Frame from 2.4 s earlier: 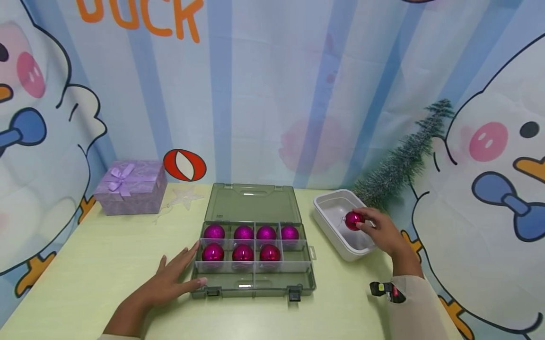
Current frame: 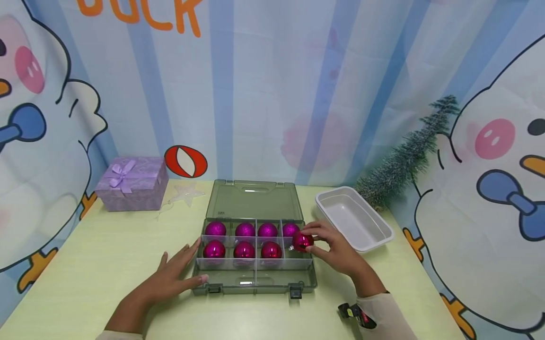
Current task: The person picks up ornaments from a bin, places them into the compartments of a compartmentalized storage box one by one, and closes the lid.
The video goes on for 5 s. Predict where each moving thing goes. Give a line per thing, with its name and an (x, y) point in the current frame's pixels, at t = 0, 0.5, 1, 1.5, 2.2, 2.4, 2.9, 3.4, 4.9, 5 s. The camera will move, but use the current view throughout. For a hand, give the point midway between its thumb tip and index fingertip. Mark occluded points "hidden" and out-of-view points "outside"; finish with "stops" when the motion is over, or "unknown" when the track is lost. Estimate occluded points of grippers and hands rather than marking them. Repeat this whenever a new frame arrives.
right hand: (300, 236) (296, 241) (296, 242) (297, 241) (298, 230) (299, 224) (300, 216) stops

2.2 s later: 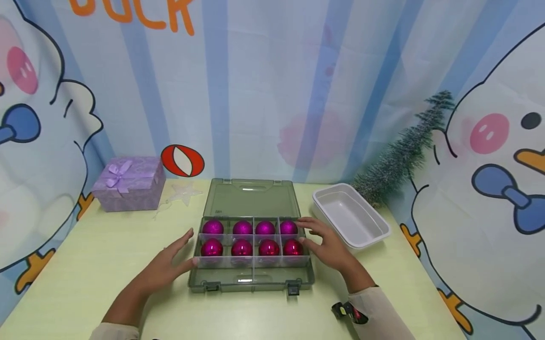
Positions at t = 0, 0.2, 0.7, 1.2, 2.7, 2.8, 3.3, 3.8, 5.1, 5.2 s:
left hand: (202, 238) (202, 228) (205, 211) stops
right hand: (296, 227) (296, 221) (297, 213) (296, 213) (298, 215) (298, 215) (299, 215) (300, 213) (302, 208) (305, 206)

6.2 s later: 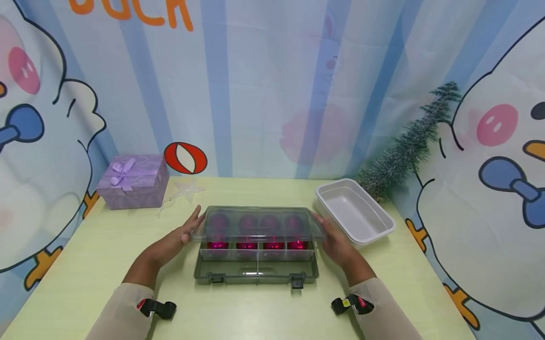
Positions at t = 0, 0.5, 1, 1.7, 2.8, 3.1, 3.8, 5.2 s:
left hand: (207, 218) (210, 232) (207, 237) (219, 234) (288, 253) (296, 264) (295, 268) unknown
right hand: (313, 211) (307, 223) (305, 226) (302, 238) (300, 246) (303, 246) (301, 254) (301, 246)

